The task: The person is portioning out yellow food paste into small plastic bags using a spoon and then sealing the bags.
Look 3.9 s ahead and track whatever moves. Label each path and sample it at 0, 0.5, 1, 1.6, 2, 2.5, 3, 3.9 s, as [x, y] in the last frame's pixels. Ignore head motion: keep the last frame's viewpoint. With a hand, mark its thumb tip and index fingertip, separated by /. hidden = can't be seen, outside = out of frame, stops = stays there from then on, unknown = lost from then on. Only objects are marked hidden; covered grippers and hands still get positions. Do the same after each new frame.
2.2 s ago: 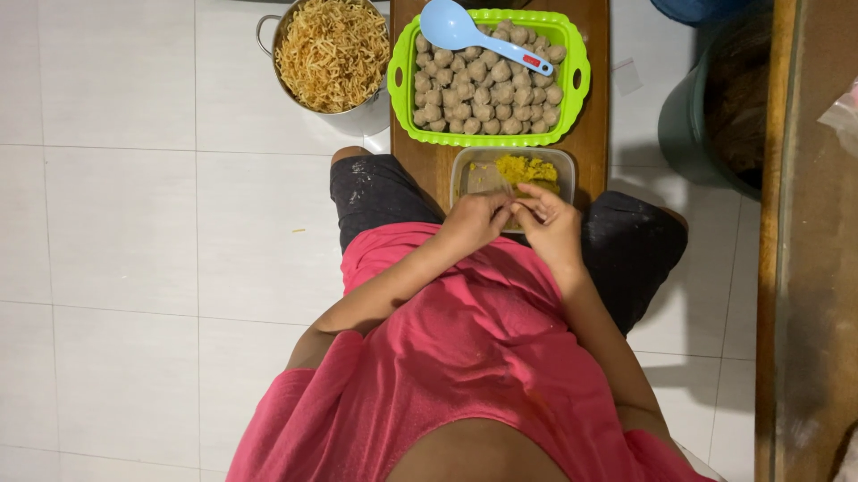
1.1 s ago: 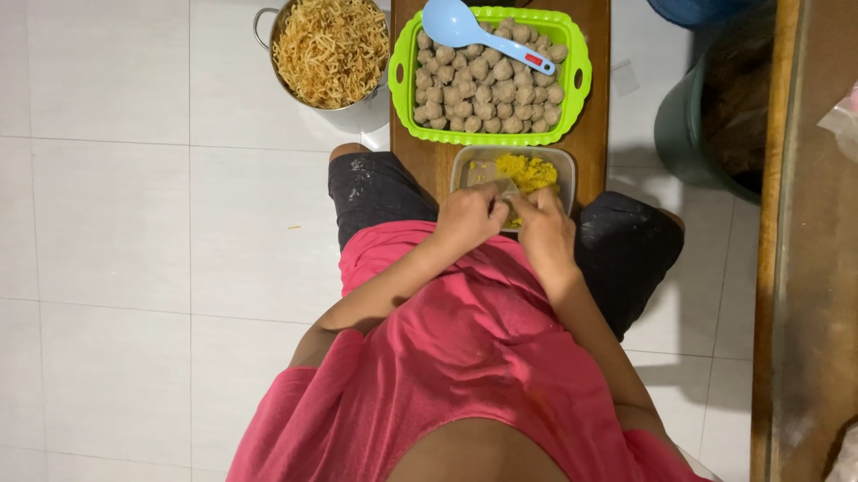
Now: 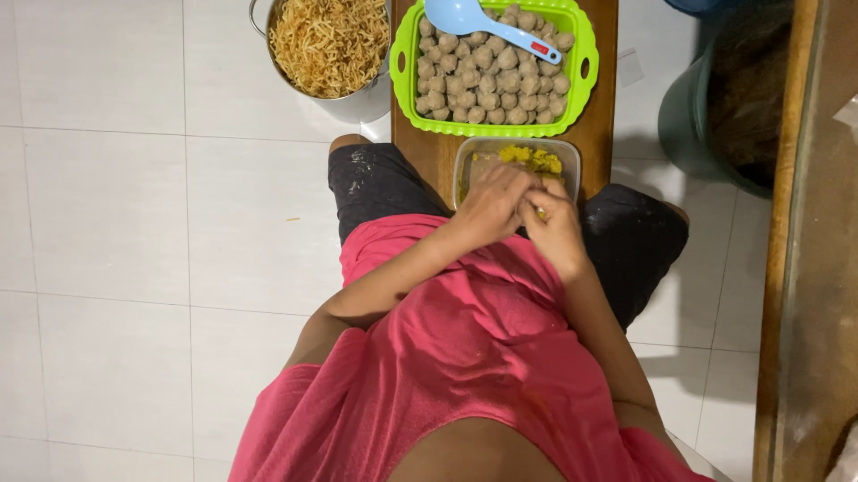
small clear plastic zip bag: [523, 187] [522, 194] [503, 195] [445, 176] [450, 178] [460, 191] [457, 186] [452, 193]
small metal spoon with cream handle: hidden hidden [528, 204] [521, 205] [518, 204] [501, 200] [543, 202] [512, 210]
left hand: [527, 202]/[536, 184] [527, 216]/[538, 194] [526, 205]/[522, 184] [471, 189]/[453, 163] [477, 203]/[461, 156] [487, 211]/[479, 173] [483, 204]/[475, 173] [464, 208]/[460, 179]
right hand: [521, 200]/[517, 197] [514, 210]/[511, 201] [545, 186]/[540, 176] [560, 211]/[571, 205] [542, 214]/[547, 213] [517, 210]/[518, 199] [561, 215]/[572, 222] [521, 216]/[525, 215]

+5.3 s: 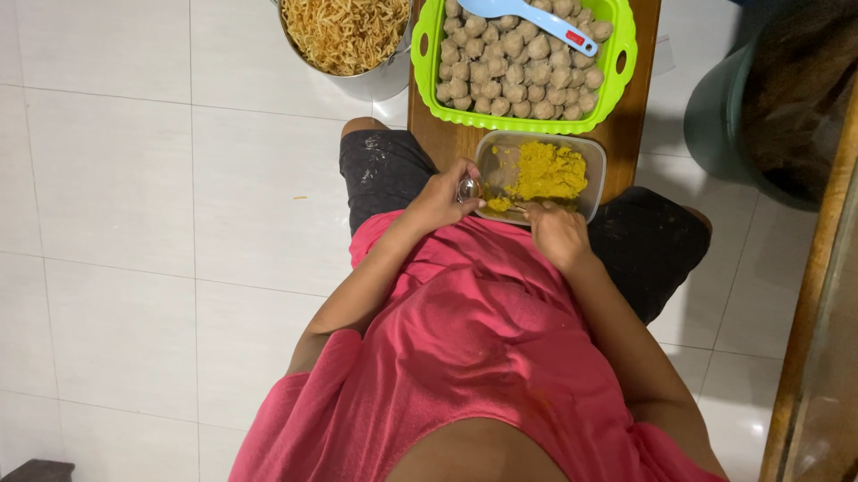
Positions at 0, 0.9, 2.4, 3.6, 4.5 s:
small clear plastic zip bag: [468, 189] [467, 192] [521, 194] [512, 187] [468, 177]
small metal spoon with cream handle: [517, 206] [516, 216] [548, 210] [566, 192] [579, 201]
left hand: [484, 207]/[479, 176] [483, 210]/[479, 178] [525, 216]/[532, 183] [523, 202]/[523, 161] [495, 194]/[478, 159]
right hand: [529, 215]/[529, 214] [525, 222]/[520, 217] [570, 214]/[563, 214] [602, 211]/[603, 207] [583, 212]/[587, 203]

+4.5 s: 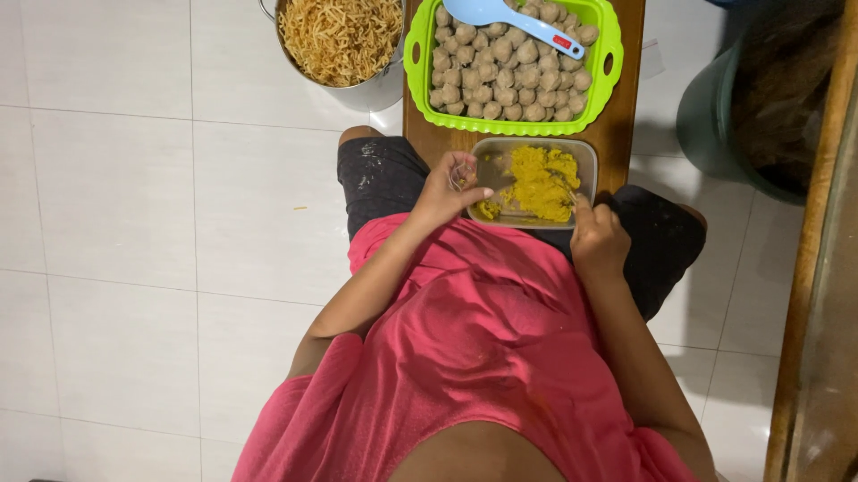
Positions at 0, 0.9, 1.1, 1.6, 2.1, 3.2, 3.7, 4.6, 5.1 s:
small clear plastic zip bag: [463, 177] [463, 179] [464, 177] [461, 178] [460, 178] [461, 182] [475, 187] [521, 211] [517, 205]
small metal spoon with cream handle: [572, 197] [547, 212] [536, 214] [513, 209] [521, 215] [525, 220] [552, 197] [537, 215] [535, 207]
left hand: [489, 192]/[471, 159] [490, 193]/[482, 161] [490, 191]/[481, 158] [488, 190]/[480, 157] [487, 190]/[479, 157] [487, 193]/[475, 161] [491, 205]/[484, 172] [527, 228]/[528, 202] [520, 218]/[521, 189]
right hand: [576, 207]/[580, 198] [557, 224]/[562, 224] [545, 220]/[547, 222] [526, 215]/[521, 206] [539, 206]/[535, 196] [540, 217]/[538, 215] [582, 204]/[578, 197] [543, 213]/[539, 211] [554, 205]/[551, 210]

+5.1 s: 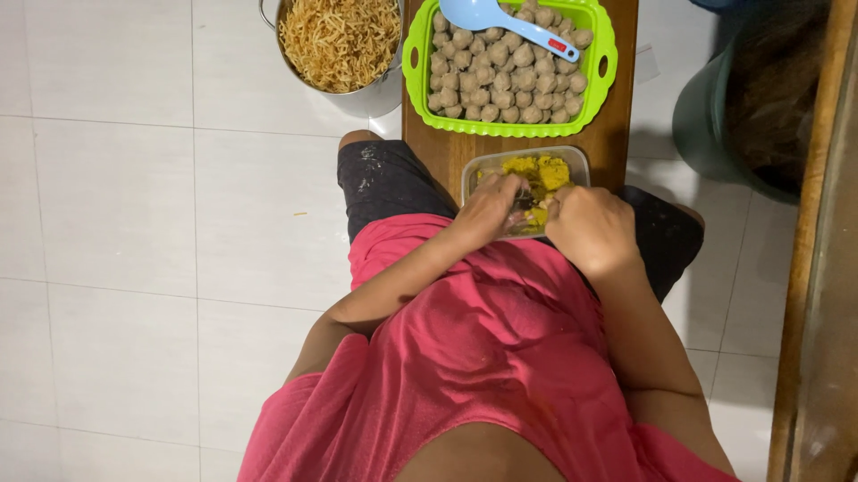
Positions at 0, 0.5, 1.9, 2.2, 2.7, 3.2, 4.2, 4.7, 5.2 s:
small clear plastic zip bag: [520, 204] [503, 193] [462, 186] [462, 185] [462, 186] [460, 187] [457, 192] [469, 185] [500, 196]
small metal spoon with cream handle: [539, 204] [561, 193] [521, 207] [514, 207] [510, 210] [504, 216] [508, 225] [549, 204] [533, 205]
left hand: [523, 216]/[525, 187] [514, 206]/[509, 178] [489, 187]/[484, 160] [488, 185]/[483, 159] [489, 187]/[484, 162] [488, 187]/[481, 161] [457, 167]/[472, 158] [490, 197]/[481, 177] [499, 205]/[505, 173]
right hand: [558, 201]/[555, 207] [587, 196]/[596, 207] [534, 216]/[534, 213] [527, 219]/[524, 216] [515, 222]/[516, 215] [520, 222]/[516, 222] [529, 225]/[526, 227] [578, 210]/[570, 207] [566, 213]/[557, 214]

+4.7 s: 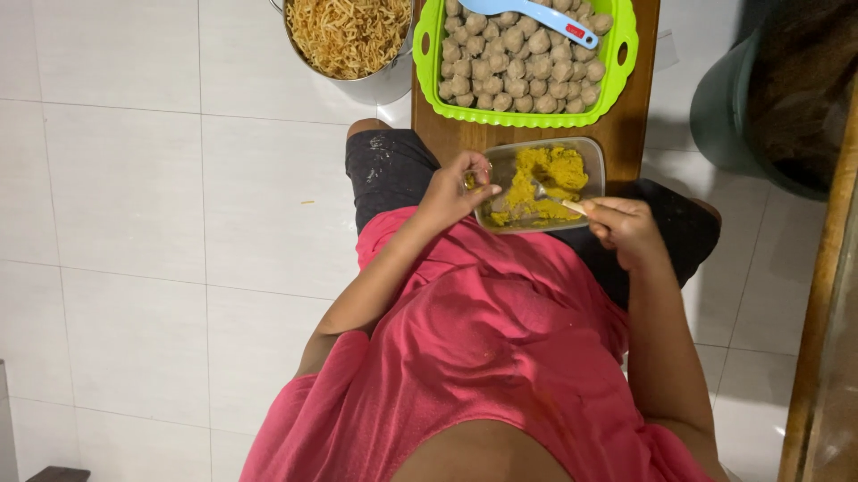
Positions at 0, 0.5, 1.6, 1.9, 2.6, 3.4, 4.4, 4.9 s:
small clear plastic zip bag: [476, 179] [507, 191] [515, 188] [508, 186] [494, 175] [521, 199] [545, 188] [544, 190]
small metal spoon with cream handle: [558, 199] [541, 200] [532, 190] [536, 184] [545, 209] stops
left hand: [497, 191]/[488, 172] [506, 199]/[513, 167] [522, 199]/[516, 168] [523, 196]/[514, 163] [496, 147]/[521, 148] [534, 181]/[537, 170] [549, 178]/[549, 165] [551, 178]/[552, 165]
right hand: [587, 206]/[578, 202] [574, 208]/[565, 209] [555, 194]/[557, 204] [563, 192]/[564, 189] [560, 224]/[559, 213] [549, 193]/[553, 182] [573, 187]/[580, 180] [566, 181]/[570, 180]

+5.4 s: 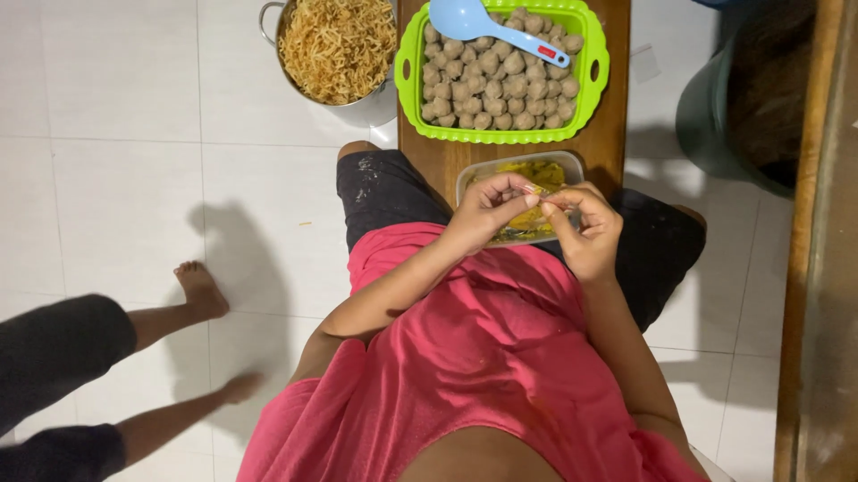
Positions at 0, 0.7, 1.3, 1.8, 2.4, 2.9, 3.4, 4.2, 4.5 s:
small clear plastic zip bag: [531, 209] [537, 212] [553, 211] [555, 215] [554, 217] [550, 222] stops
left hand: [540, 200]/[540, 189] [543, 203]/[543, 194] [556, 195]/[555, 189] [558, 198]/[558, 195] [554, 207]/[558, 198] [554, 210]/[558, 207] [553, 214]/[553, 208] [536, 207]/[536, 205] [539, 212]/[538, 205]
right hand: [541, 205]/[547, 200] [547, 205]/[551, 206] [569, 206]/[571, 205] [571, 208]/[573, 210] [564, 214]/[566, 212] [558, 214]/[562, 215] [553, 214]/[559, 216] [565, 219]/[570, 221] [564, 228]/[579, 210]

